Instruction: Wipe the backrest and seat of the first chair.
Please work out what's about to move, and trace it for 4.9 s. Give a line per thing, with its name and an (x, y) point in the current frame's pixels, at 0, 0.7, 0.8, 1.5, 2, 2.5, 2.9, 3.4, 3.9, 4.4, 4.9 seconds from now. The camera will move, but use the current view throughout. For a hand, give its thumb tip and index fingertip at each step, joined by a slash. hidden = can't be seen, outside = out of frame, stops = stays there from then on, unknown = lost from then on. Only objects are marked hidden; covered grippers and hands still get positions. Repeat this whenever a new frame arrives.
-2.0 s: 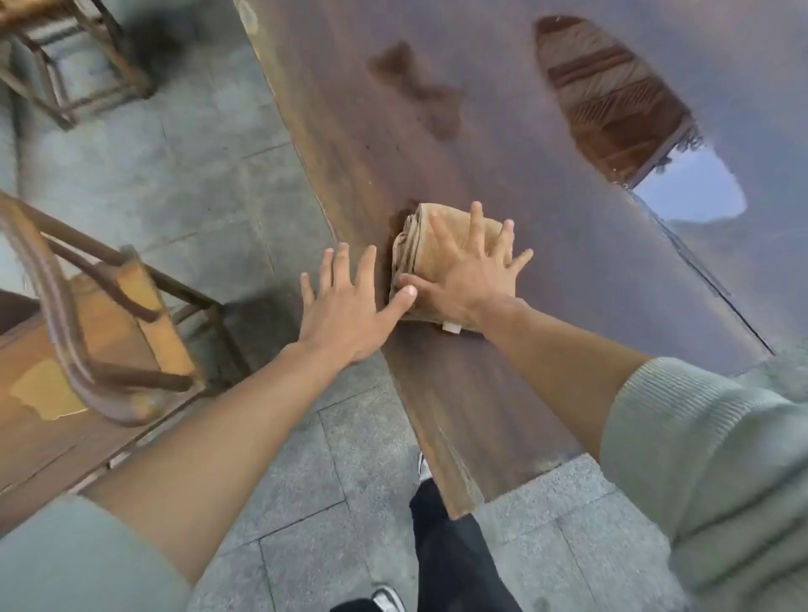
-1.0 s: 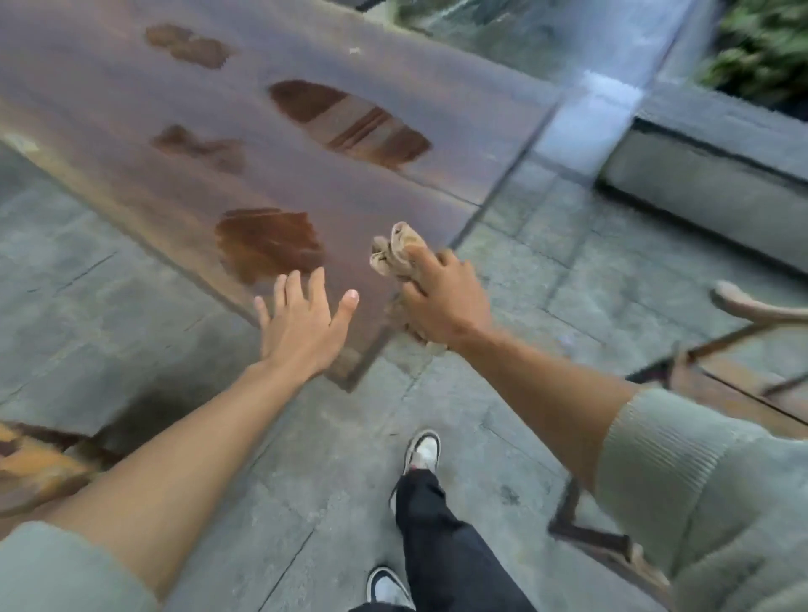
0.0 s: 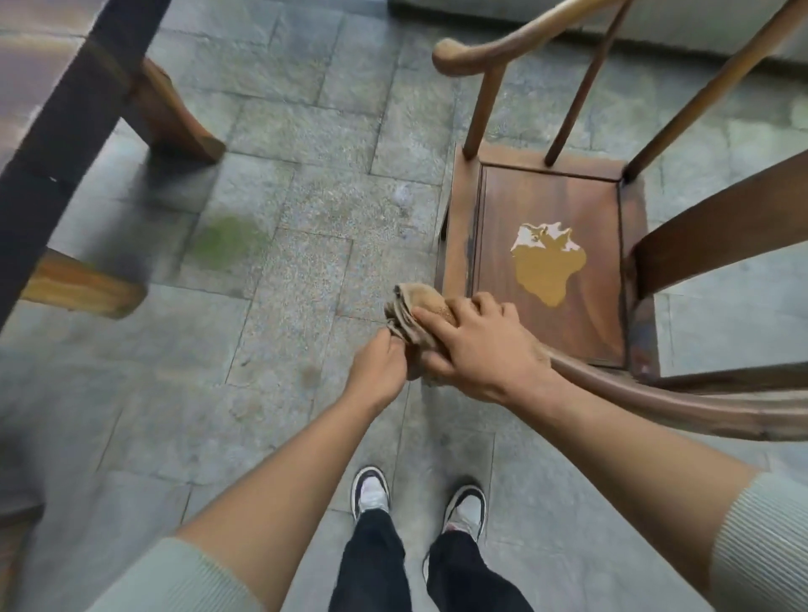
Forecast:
beige cloth: (420, 318) (500, 337) (534, 349) (764, 400) outside outside outside outside outside outside (576, 20)
left hand: (392, 336)/(401, 347) (437, 299)/(435, 329) (452, 300)/(445, 333) (618, 333)/(597, 355) (792, 334)/(708, 389) outside outside outside outside outside outside
right hand: (420, 356)/(415, 301) (508, 364)/(523, 319) (543, 384)/(558, 327) (767, 381)/outside outside outside outside outside outside outside (590, 10)/(545, 4)

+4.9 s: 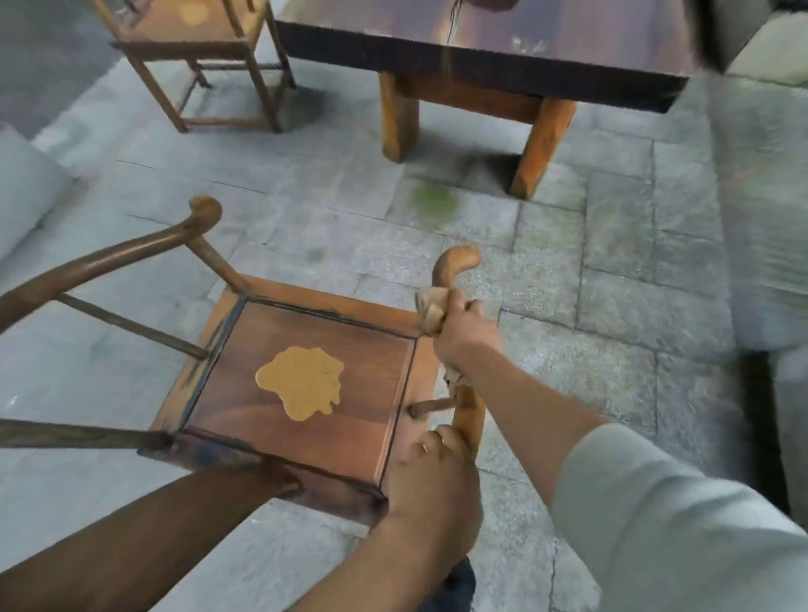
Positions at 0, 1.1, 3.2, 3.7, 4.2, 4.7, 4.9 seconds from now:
beige cloth: (439, 326) (446, 259) hidden hidden (256, 330) (187, 397) (241, 386)
left hand: (464, 470)/(437, 418) (472, 327)/(454, 329) unknown
right hand: (448, 338)/(455, 294) (439, 249)/(452, 246) unknown

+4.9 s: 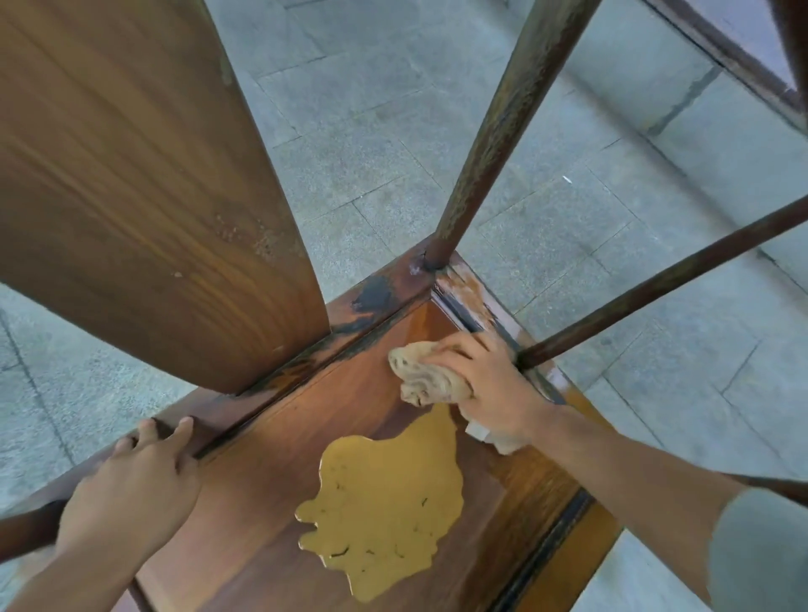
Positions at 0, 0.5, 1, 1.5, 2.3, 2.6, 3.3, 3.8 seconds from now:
beige cloth: (444, 385) (439, 450) (410, 359) (379, 317) (343, 429) (372, 478) (192, 459) (200, 488)
left hand: (179, 458)/(182, 419) (172, 460)/(185, 417) (174, 456)/(183, 411) (183, 450)/(188, 410) (175, 582)/(173, 520) outside/(197, 575) outside outside
right hand: (457, 389)/(427, 360) (462, 454)/(418, 421) (401, 335)/(398, 310) (375, 308)/(364, 286) (356, 431)/(315, 399) (392, 453)/(333, 455) (177, 424)/(148, 399) (216, 486)/(148, 469)

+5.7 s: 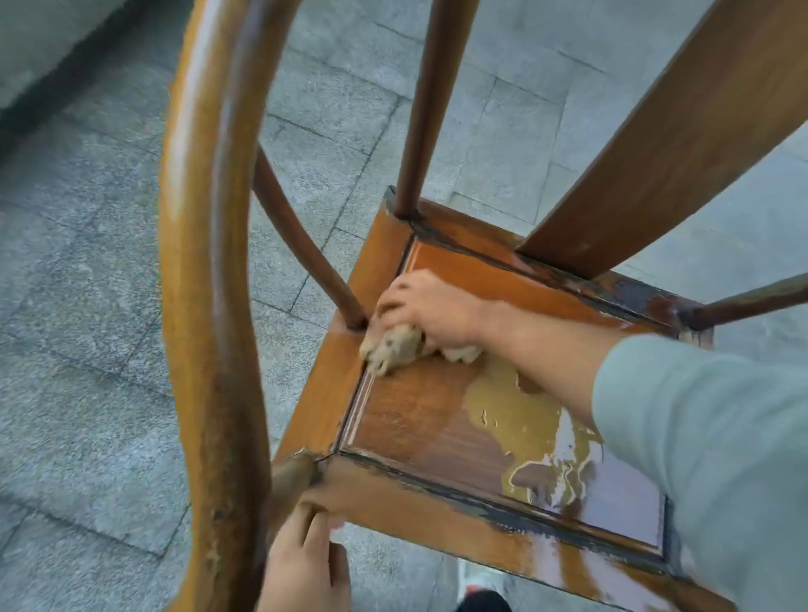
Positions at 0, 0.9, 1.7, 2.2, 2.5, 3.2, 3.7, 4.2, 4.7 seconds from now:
beige cloth: (407, 343) (481, 465) (570, 436) (523, 508) (559, 364) (410, 469) (581, 549) outside (634, 550)
left hand: (338, 546)/(356, 542) (364, 436)/(363, 393) (367, 393)/(362, 372) (361, 395)/(357, 378) (360, 389)/(360, 365) (351, 386)/(332, 358) (410, 421)/(405, 376) (522, 452)/(512, 404) (458, 414)/(451, 372)
right hand: (416, 341)/(379, 330) (495, 474)/(437, 451) (573, 460)/(560, 406) (551, 506)/(523, 464) (548, 326)/(555, 318) (387, 455)/(372, 438) (576, 563)/(544, 519) (622, 590)/(658, 559) (631, 547)/(638, 513)

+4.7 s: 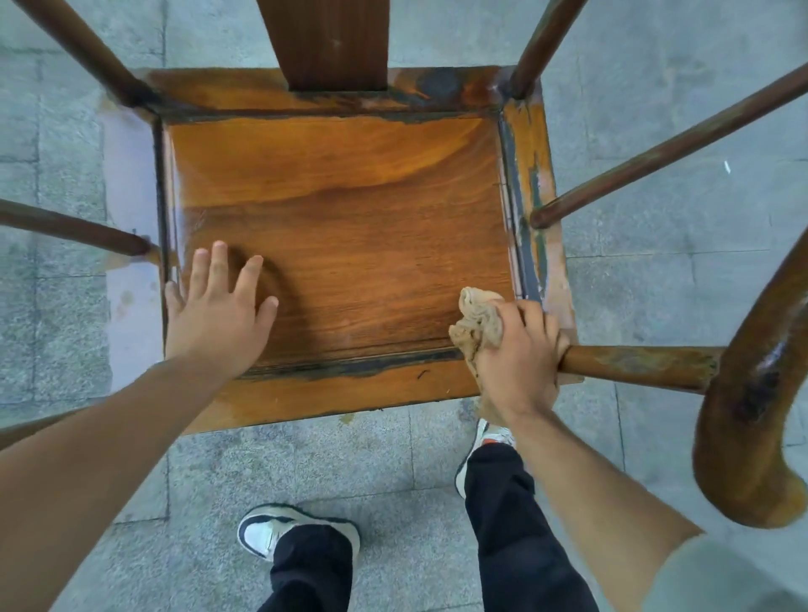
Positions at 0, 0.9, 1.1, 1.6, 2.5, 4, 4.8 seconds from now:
beige cloth: (490, 343) (233, 384) (249, 383) (470, 368) (384, 380) (504, 414) outside
left hand: (272, 294)/(254, 256) (220, 300)/(194, 273) (199, 307)/(191, 273) (184, 321)/(189, 298) (200, 315)/(188, 314) (246, 390)/(233, 366) outside/(619, 389)
right hand: (485, 342)/(490, 310) (149, 436)/(166, 425) (197, 436)/(215, 412) (461, 345)/(459, 350) (364, 372)/(363, 361) (488, 428)/(489, 385) outside

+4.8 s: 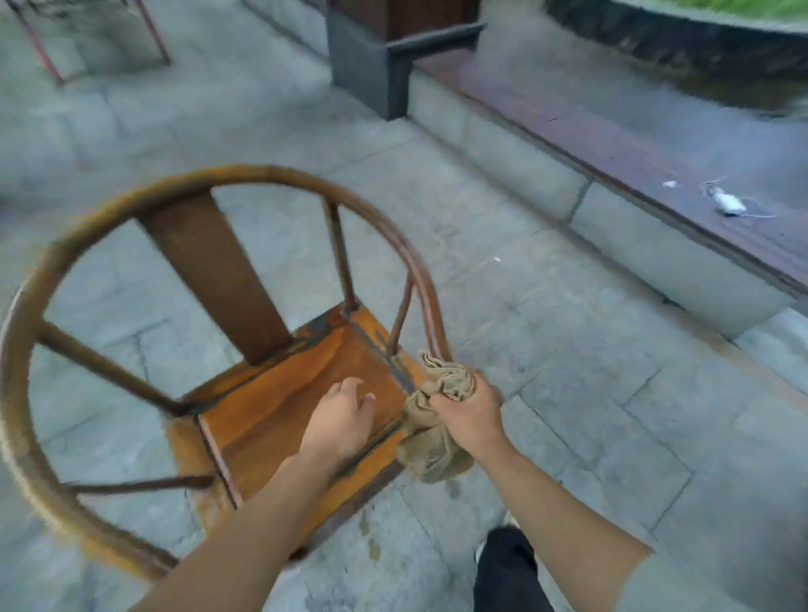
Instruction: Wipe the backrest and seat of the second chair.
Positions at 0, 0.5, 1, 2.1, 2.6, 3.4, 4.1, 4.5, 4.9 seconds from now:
beige cloth: (437, 416) outside outside outside outside outside outside outside outside
left hand: (369, 390)/(360, 378) (789, 291)/(764, 304) outside outside outside outside outside outside outside
right hand: (429, 398)/(440, 373) outside outside outside outside outside outside outside outside

